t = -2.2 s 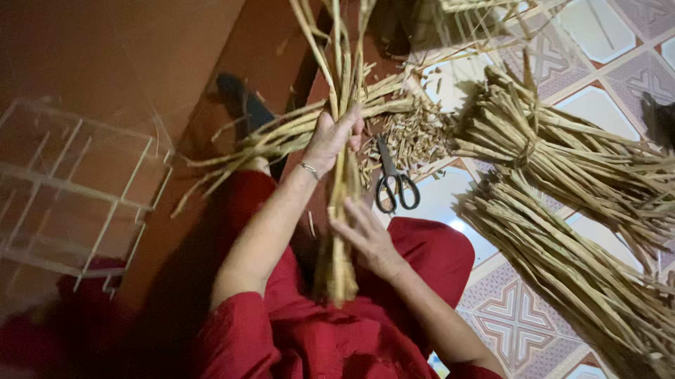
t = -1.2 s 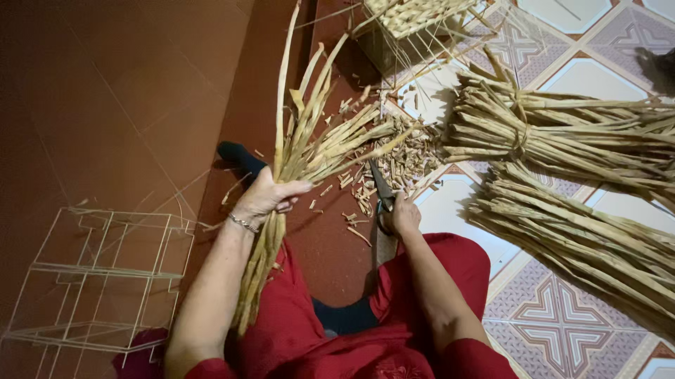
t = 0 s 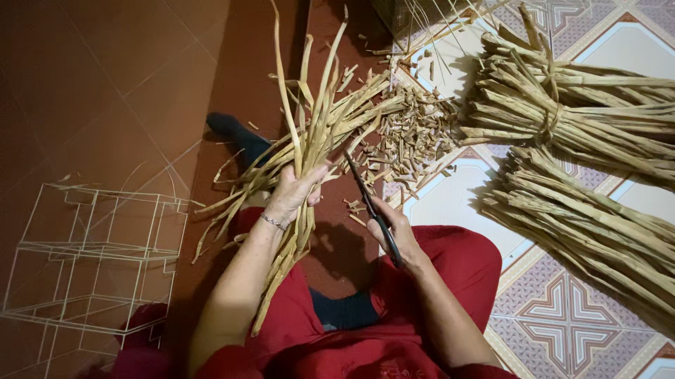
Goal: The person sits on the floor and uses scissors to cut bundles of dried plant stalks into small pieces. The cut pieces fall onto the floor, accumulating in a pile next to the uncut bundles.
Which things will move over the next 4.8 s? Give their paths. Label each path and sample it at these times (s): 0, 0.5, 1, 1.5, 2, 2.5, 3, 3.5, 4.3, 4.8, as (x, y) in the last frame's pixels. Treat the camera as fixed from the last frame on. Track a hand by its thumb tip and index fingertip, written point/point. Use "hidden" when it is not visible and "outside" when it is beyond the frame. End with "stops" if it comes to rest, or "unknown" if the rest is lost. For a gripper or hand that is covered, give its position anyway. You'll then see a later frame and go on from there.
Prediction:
black-handled scissors: (373, 211) (366, 211) (366, 211) (363, 215) (393, 193) (411, 187) (399, 189) (428, 183) (443, 165) (442, 162)
thick handful of dried stalks: (302, 179) (302, 179) (304, 182) (302, 182) (309, 187) (316, 193) (321, 198) (328, 203) (339, 223) (340, 240)
left hand: (325, 168)/(328, 169) (327, 170)/(321, 167) (329, 171)/(324, 171) (326, 175)/(322, 173) (334, 185)/(330, 181) (326, 178)/(336, 184) (333, 186)/(344, 193) (338, 195)/(346, 204) (352, 226)/(353, 233) (356, 247)/(361, 245)
right hand: (369, 222)/(372, 200) (366, 225)/(365, 205) (365, 225)/(361, 207) (365, 225)/(360, 219) (396, 208)/(385, 184) (409, 198)/(399, 183) (392, 204)/(399, 179) (430, 197)/(412, 178) (442, 176)/(440, 157) (444, 162)/(432, 176)

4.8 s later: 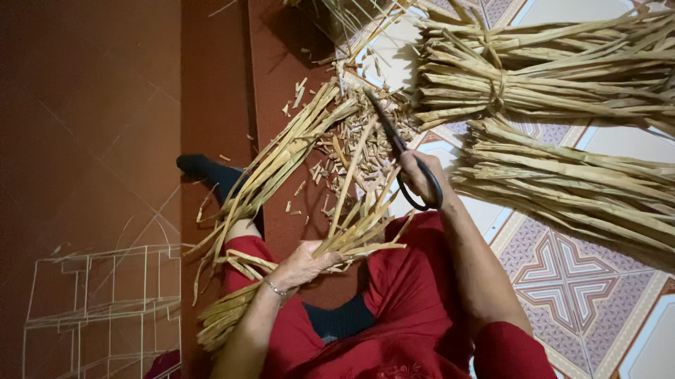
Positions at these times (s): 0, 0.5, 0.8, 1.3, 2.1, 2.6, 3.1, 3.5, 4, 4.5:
black-handled scissors: (402, 154) (397, 180) (373, 177) (355, 160) (394, 179) (327, 244) (348, 212) (355, 203) (375, 190) (380, 189)
thick handful of dried stalks: (324, 253) (270, 240) (300, 257) (317, 273) (238, 231) (234, 226) (237, 232) (245, 232) (246, 235) (241, 232)
left hand: (340, 257)/(347, 252) (283, 229)/(293, 241) (308, 255)/(321, 265) (330, 275)/(344, 272) (235, 210)/(255, 211) (228, 206)/(249, 209) (230, 214)/(251, 219) (237, 220)/(257, 231) (240, 222)/(259, 230) (249, 233)/(253, 217)
right hand: (405, 153)/(399, 168) (382, 187)/(399, 172) (370, 177)/(363, 153) (348, 175)/(354, 153) (392, 191)/(392, 174) (327, 263)/(325, 230) (364, 217)/(339, 216) (369, 207)/(347, 214) (385, 193)/(364, 182) (386, 191)/(368, 187)

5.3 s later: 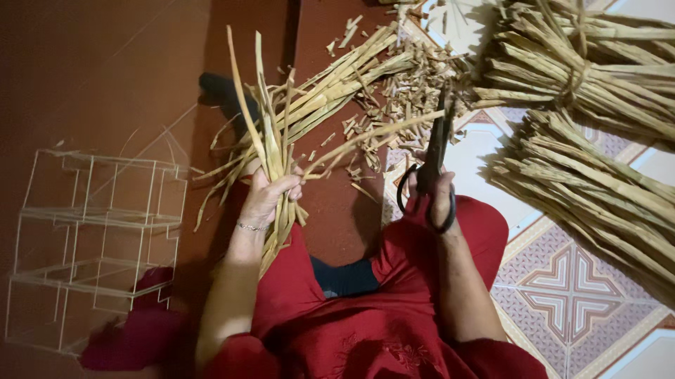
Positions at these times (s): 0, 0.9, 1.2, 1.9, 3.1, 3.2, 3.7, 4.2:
black-handled scissors: (432, 168) (357, 216) (372, 212) (365, 187) (362, 197) stops
thick handful of dried stalks: (277, 179) (274, 184) (271, 183) (291, 185) (325, 200) (320, 195) (326, 199) (314, 196)
left hand: (299, 178)/(297, 170) (295, 179)/(290, 171) (291, 177)/(287, 170) (309, 183)/(308, 176) (340, 193)/(343, 192) (327, 183)/(332, 179) (334, 189)/(341, 200) (336, 188)/(335, 190)
right hand: (456, 173)/(419, 156) (360, 227)/(351, 214) (376, 216)/(370, 226) (368, 210)/(376, 185) (366, 166)/(365, 169) (367, 172)/(364, 171) (357, 174)/(355, 160) (359, 177)/(359, 177)

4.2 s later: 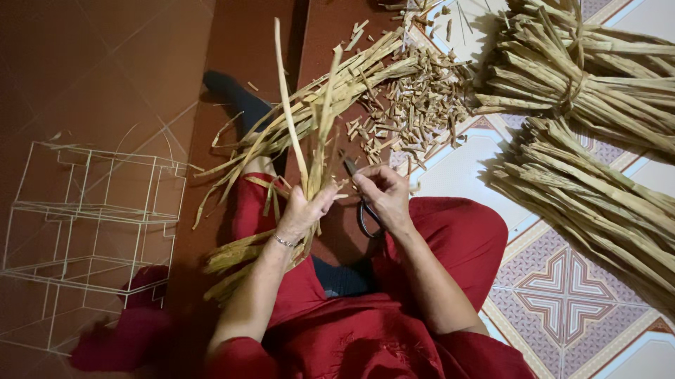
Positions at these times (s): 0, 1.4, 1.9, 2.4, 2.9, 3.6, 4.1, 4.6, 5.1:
black-handled scissors: (362, 194) (367, 188) (344, 183) (346, 178) (340, 173) (363, 220) (352, 209) (365, 189) hidden
thick handful of dried stalks: (313, 195) (268, 212) (274, 220) (279, 221) (281, 222) (278, 196) (289, 196) (300, 189) (329, 185)
left hand: (336, 188)/(334, 190) (270, 216)/(288, 217) (276, 222)/(291, 229) (279, 225)/(293, 230) (284, 229)/(298, 232) (280, 178)/(291, 181) (299, 183)/(301, 189) (280, 164)/(318, 174) (333, 178)/(344, 171)
right hand: (359, 177)/(359, 177) (363, 203)/(367, 186) (348, 192)/(333, 184) (349, 186)/(336, 175) (342, 184)/(332, 174) (357, 229)/(361, 199) (354, 226)/(353, 201) (360, 202)/(370, 177) (346, 200)/(355, 184)

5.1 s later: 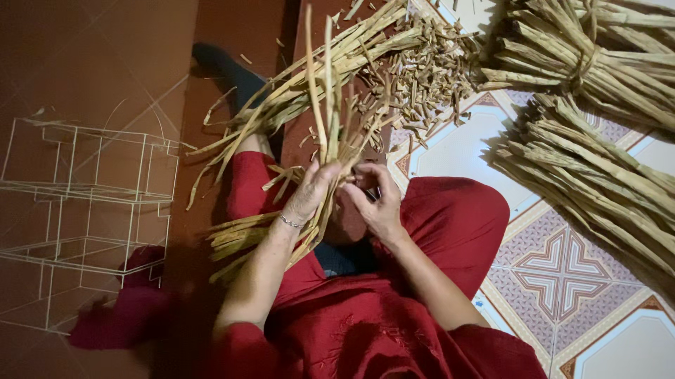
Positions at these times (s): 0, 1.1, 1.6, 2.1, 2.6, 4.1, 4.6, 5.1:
black-handled scissors: hidden (359, 173) (373, 167) (359, 178) (380, 162) (363, 165) stops
thick handful of dried stalks: (329, 171) (300, 170) (277, 156) (275, 156) (276, 157) (528, 246) (626, 269) (613, 255)
left hand: (334, 163)/(345, 156) (319, 161)/(315, 155) (295, 146)/(284, 128) (292, 145)/(281, 131) (290, 148)/(284, 134) (530, 279)/(569, 243) (453, 247)/(464, 228) (438, 236)/(446, 220)
right hand: (348, 186)/(357, 169) (365, 190)/(373, 172) (363, 173)/(371, 161) (364, 196)/(352, 175) (370, 176)/(372, 180) (478, 216)/(456, 206) (641, 254)/(629, 251) (642, 246)/(608, 231)

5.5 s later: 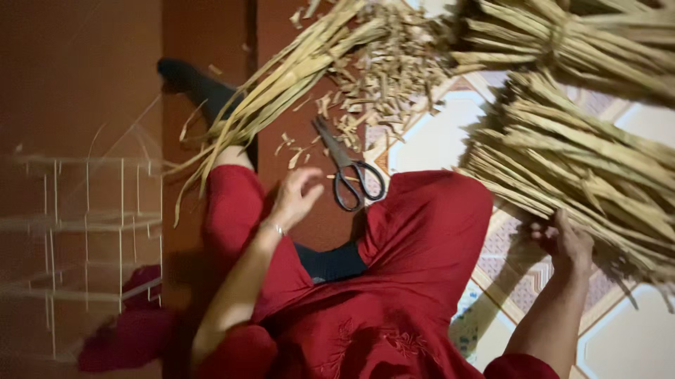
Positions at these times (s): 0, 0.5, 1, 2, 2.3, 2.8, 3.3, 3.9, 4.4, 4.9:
black-handled scissors: (346, 166) (346, 166) (340, 163) (385, 141) (400, 129) (365, 136) (350, 145) (351, 145) (350, 143) (377, 135)
slim bunch of pale dried stalks: (274, 89) (274, 89) (266, 93) (266, 179) (262, 188) (275, 182) (272, 172) (272, 172) (273, 172) (273, 177)
left hand: (320, 187)/(319, 173) (257, 126)/(213, 75) (248, 115)/(238, 107) (249, 214)/(237, 196) (265, 190)/(250, 171) (286, 128)/(282, 129) (309, 129)/(308, 125) (312, 131)/(319, 136) (315, 125)/(315, 128) (294, 116)/(292, 119)
right hand: (565, 209)/(551, 221) (519, 201)/(520, 222) (340, 178)/(355, 166) (378, 144)/(378, 146) (397, 122)/(382, 130) (348, 136)/(347, 138) (345, 144)/(337, 145) (344, 147)/(345, 155) (347, 147)/(336, 149) (375, 128)/(356, 138)

